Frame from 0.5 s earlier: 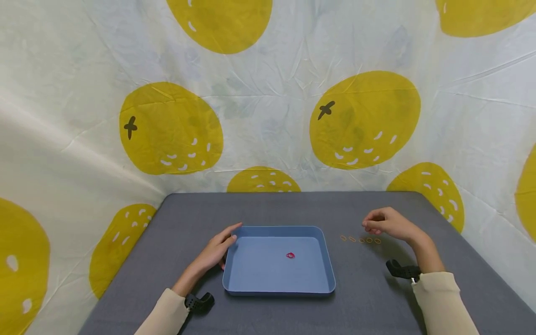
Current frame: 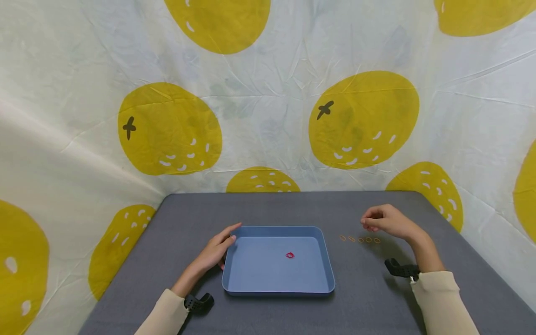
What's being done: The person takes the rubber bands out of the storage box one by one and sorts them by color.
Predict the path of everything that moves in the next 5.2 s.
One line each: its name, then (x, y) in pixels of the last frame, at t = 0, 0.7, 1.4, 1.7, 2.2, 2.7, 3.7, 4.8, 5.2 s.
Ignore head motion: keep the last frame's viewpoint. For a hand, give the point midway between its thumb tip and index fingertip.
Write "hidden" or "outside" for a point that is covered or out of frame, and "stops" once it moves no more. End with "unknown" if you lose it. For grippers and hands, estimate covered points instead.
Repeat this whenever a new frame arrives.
red rubber band: (290, 255) (290, 255) (290, 255) (290, 255) (290, 255) (289, 255) (287, 247) (309, 228) (329, 231)
right hand: (369, 225) (354, 225) (321, 231) (306, 236) (294, 248) (295, 253) (296, 245) (317, 231) (335, 231)

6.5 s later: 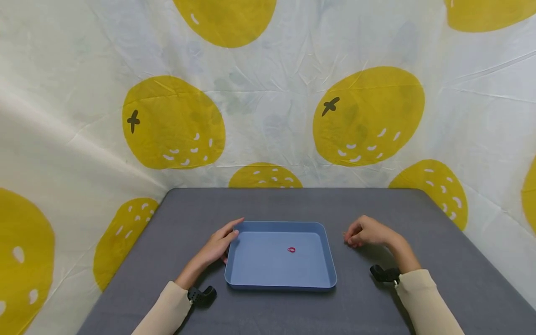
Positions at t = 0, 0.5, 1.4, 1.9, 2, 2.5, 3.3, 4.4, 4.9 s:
right hand: (354, 245) (354, 245) (356, 233) (347, 230) (343, 230) (321, 228) (303, 233) (296, 250) (298, 248)

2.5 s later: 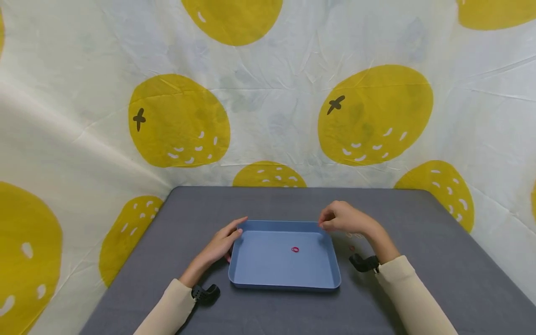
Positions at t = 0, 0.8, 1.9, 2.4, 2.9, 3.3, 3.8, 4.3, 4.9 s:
red rubber band: (296, 249) (296, 249) (295, 250) (295, 249) (295, 248) (295, 246) (294, 242) (304, 233) (318, 228)
right hand: (326, 228) (307, 233) (301, 250) (302, 248) (302, 247) (302, 245) (303, 240) (310, 233) (324, 229)

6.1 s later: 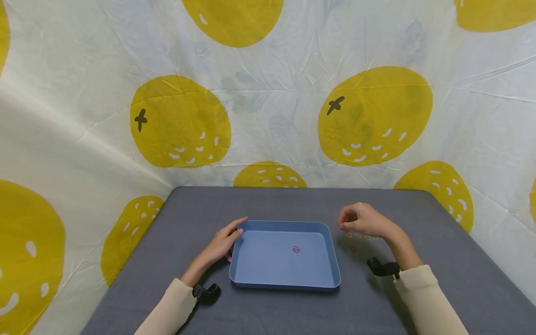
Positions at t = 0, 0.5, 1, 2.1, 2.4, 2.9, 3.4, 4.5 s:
red rubber band: (339, 227) (344, 232) (348, 234) (364, 242) (364, 245) stops
right hand: (346, 230) (352, 233) (356, 235) (373, 243) (373, 245) (373, 247) (371, 245) (367, 237)

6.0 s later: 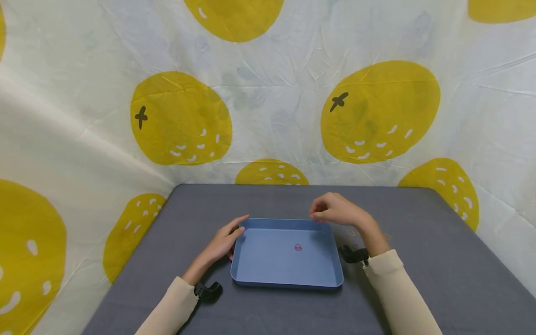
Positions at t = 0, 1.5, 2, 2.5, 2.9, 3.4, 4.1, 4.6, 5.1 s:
right hand: (317, 219) (300, 235) (301, 245) (302, 246) (303, 246) (301, 245) (302, 249) stops

